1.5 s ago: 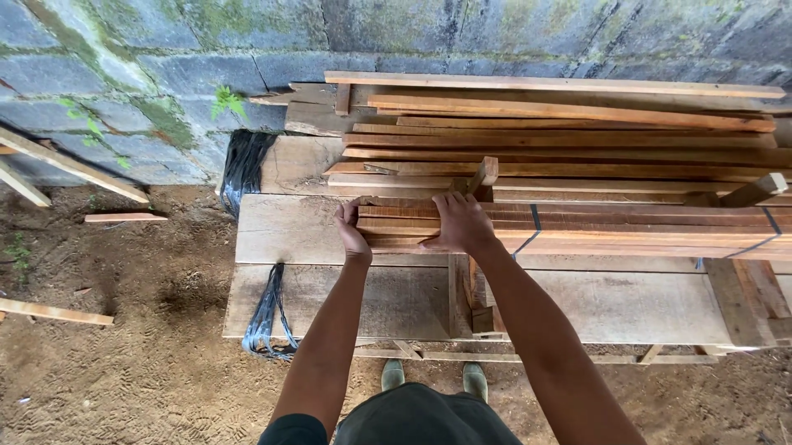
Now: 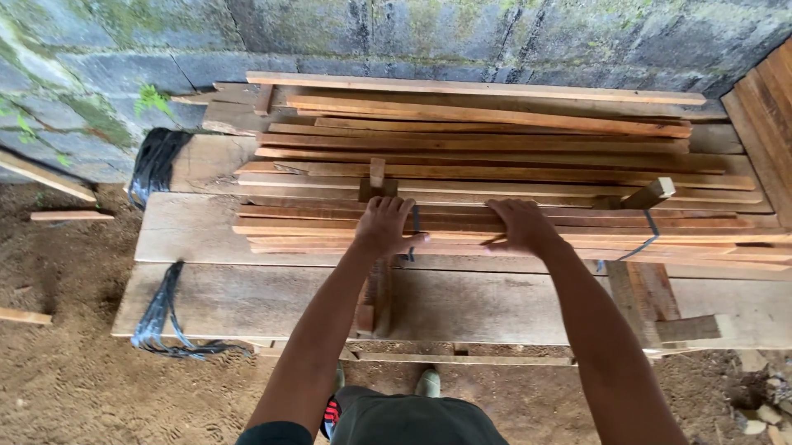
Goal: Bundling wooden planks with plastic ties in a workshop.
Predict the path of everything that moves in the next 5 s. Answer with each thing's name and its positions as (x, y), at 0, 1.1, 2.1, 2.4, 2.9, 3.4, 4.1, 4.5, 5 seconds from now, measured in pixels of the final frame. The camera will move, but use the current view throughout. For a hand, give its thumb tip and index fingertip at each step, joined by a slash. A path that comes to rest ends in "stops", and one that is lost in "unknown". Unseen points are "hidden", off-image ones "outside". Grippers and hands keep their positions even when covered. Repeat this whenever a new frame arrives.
tied bundle of wooden slats: (530, 231) (536, 227) (537, 223) (541, 227) (545, 248) (549, 241) (535, 226) stops
left hand: (424, 239)/(410, 202) (424, 238)/(409, 202) (483, 240)/(465, 194) (484, 243)/(463, 207) (488, 265)/(463, 230) (495, 250)/(474, 213) (482, 219)/(460, 192) (508, 232)/(510, 203) (461, 230)/(448, 203)
right hand: (488, 253)/(488, 205) (507, 245)/(527, 211) (576, 242)/(584, 200) (584, 247)/(602, 211) (589, 265)/(601, 236) (594, 254)/(595, 220) (577, 220)/(598, 196) (522, 227)/(523, 202) (604, 234)/(621, 205)

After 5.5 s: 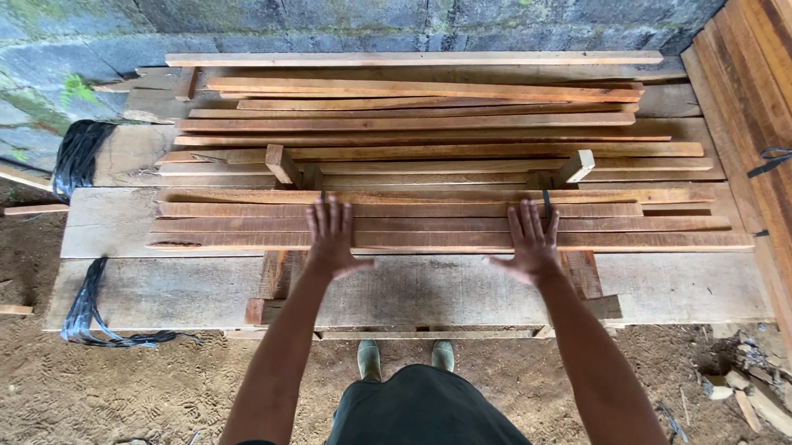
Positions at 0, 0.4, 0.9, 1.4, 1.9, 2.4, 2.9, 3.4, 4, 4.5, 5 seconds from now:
left hand: (379, 265)/(348, 203) (366, 233)/(382, 214) (368, 235)/(380, 216) (354, 239)/(382, 213) (346, 254)/(378, 221) (349, 255)/(366, 216) (355, 247)/(361, 193) (389, 209)/(398, 191) (378, 227)/(395, 195) (410, 235)/(415, 193) (413, 236)/(416, 193)
right hand: (486, 256)/(509, 207) (504, 250)/(502, 212) (505, 252)/(498, 214) (511, 248)/(503, 210) (512, 258)/(501, 216) (528, 261)/(510, 207) (511, 248)/(518, 189) (475, 225)/(468, 188) (481, 229)/(473, 193) (503, 234)/(497, 190) (505, 229)/(503, 193)

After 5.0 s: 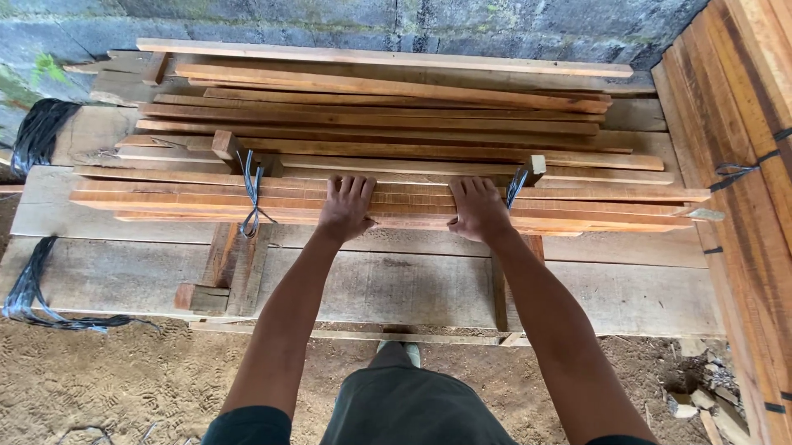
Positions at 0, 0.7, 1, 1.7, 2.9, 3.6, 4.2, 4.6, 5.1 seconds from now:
tied bundle of wooden slats: (385, 204) (384, 204) (387, 208) (391, 210) (404, 209) (384, 211) (388, 216) (379, 215) (390, 211)
left hand: (367, 225)/(370, 182) (386, 227)/(385, 184) (435, 235)/(441, 188) (486, 233)/(477, 189) (552, 234)/(560, 195) (568, 208)/(572, 198) (541, 232)/(562, 201) (545, 231)/(567, 200) (542, 227)/(570, 194)
right hand: (454, 221)/(453, 185) (457, 219)/(455, 186) (463, 227)/(458, 191) (593, 235)/(597, 193) (646, 229)/(674, 216) (600, 218)/(574, 209) (615, 223)/(588, 217) (596, 232)/(574, 229) (599, 234)/(606, 248)

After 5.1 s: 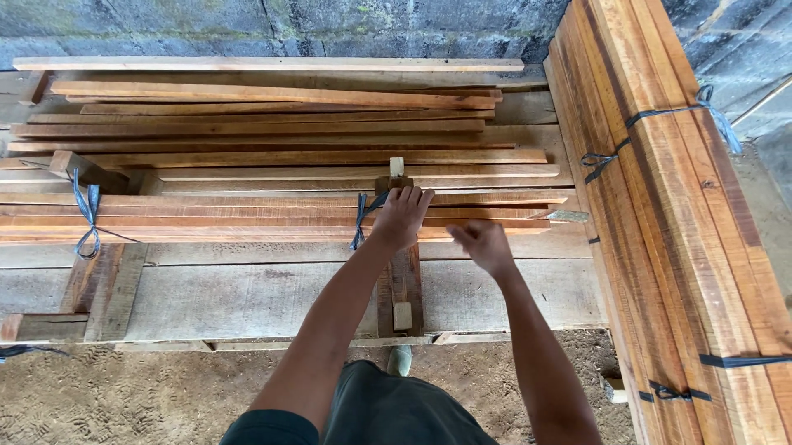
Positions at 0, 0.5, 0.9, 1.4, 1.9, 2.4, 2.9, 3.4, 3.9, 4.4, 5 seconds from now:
tied bundle of wooden slats: (229, 218) (224, 212) (221, 214) (214, 212) (207, 214) (231, 213) (231, 215) (230, 216) (209, 218) (159, 217) (100, 220)
left hand: (409, 228)/(427, 193) (344, 232)/(331, 172) (331, 230)/(308, 197) (327, 233)/(305, 195) (284, 236)/(281, 190) (174, 235)/(156, 192) (170, 237)/(159, 189) (165, 234)/(153, 190) (140, 240)/(137, 189) outside outside
right hand: (449, 233)/(460, 247) (440, 225)/(458, 187) (440, 227)/(458, 192) (424, 234)/(435, 184) (298, 247)/(309, 188) (253, 234)/(281, 199) (266, 241)/(260, 189) (267, 239)/(265, 193) (208, 239)/(224, 197) (79, 237)/(90, 192) (17, 237)/(46, 188)

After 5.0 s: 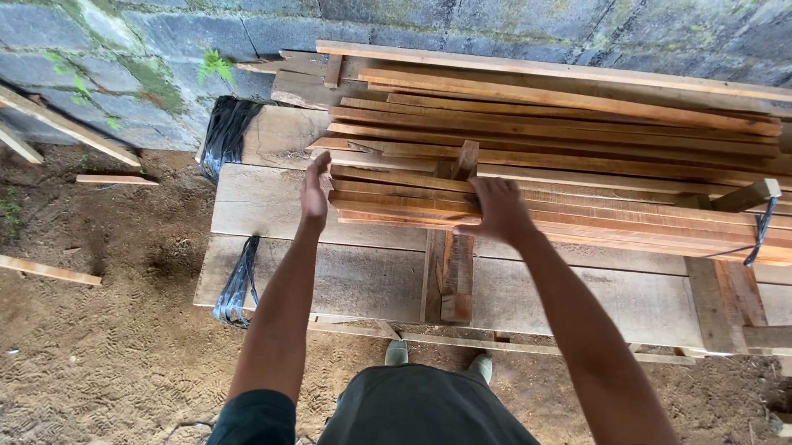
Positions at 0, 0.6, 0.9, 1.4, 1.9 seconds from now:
tied bundle of wooden slats: (621, 225) (629, 222) (633, 222) (634, 226) (643, 227)
left hand: (323, 167)/(338, 159) (316, 182)/(331, 179) (323, 182)/(333, 185) (327, 178)/(331, 182) (363, 190)/(331, 180)
right hand: (457, 230)/(473, 183) (439, 222)/(461, 185) (436, 224)/(461, 187) (451, 228)/(456, 188) (510, 234)/(510, 189)

